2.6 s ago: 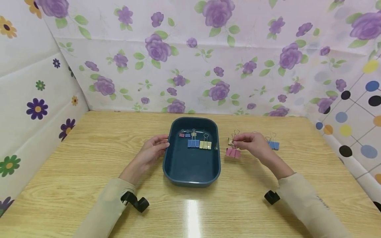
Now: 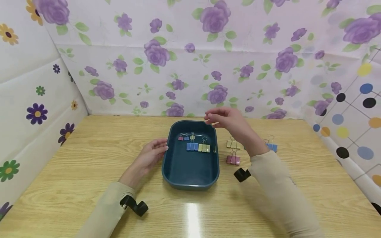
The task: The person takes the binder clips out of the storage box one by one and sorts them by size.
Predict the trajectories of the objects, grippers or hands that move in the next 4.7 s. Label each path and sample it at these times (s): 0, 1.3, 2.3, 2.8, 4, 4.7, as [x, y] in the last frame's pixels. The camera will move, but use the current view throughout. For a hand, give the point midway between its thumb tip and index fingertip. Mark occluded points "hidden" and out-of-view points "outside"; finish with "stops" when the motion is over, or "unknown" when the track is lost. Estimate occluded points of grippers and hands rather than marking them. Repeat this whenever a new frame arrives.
large blue binder clip: [192, 147] [192, 147] [190, 146] [189, 146] [195, 128] [224, 139]
right hand: [205, 115] [186, 125] [186, 138] [185, 136] [193, 118] [218, 128]

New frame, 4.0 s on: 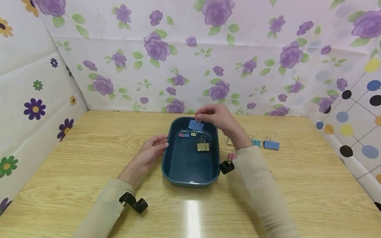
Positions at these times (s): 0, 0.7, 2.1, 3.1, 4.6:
large blue binder clip: [196, 126] [226, 137] [254, 158] stops
right hand: [194, 115] [220, 126] [248, 146] [251, 145] [205, 130]

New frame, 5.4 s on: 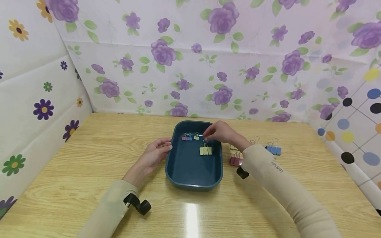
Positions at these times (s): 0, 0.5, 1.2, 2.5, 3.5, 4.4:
large yellow binder clip: [205, 151] [206, 151] [204, 145] [240, 148] [278, 164] [278, 164]
right hand: [202, 138] [202, 141] [202, 136] [235, 133] [272, 148] [271, 151]

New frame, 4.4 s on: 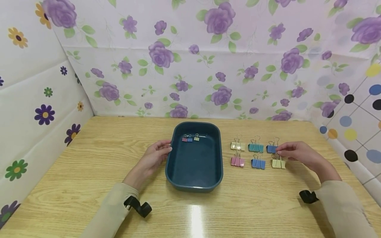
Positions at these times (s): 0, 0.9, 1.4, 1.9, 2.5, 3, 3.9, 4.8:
right hand: [272, 150] [271, 120] [235, 102] [206, 107] [194, 119] [192, 127] [192, 135] [187, 129]

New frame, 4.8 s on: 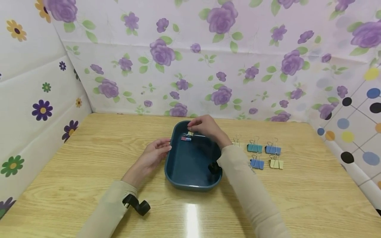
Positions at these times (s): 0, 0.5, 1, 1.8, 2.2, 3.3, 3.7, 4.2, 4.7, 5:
small yellow binder clip: [190, 134] [195, 126] [209, 133] [229, 151] [231, 164] [237, 176] [237, 176] [237, 176] hidden hidden
right hand: [186, 128] [191, 120] [205, 126] [223, 144] [226, 157] [233, 154] [225, 134] [205, 109] [191, 110] [186, 120]

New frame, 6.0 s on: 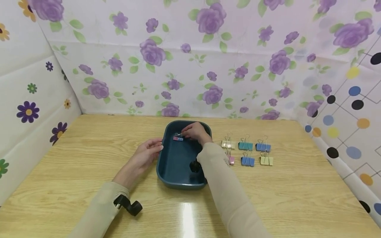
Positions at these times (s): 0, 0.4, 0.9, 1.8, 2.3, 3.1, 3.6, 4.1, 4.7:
small blue binder clip: [180, 139] [180, 138] [180, 137] [171, 128] [176, 120] [210, 143] [230, 158] [243, 171] [250, 176]
right hand: [180, 133] [180, 133] [180, 132] [170, 123] [173, 114] [206, 137] [225, 151] [237, 163] [244, 169]

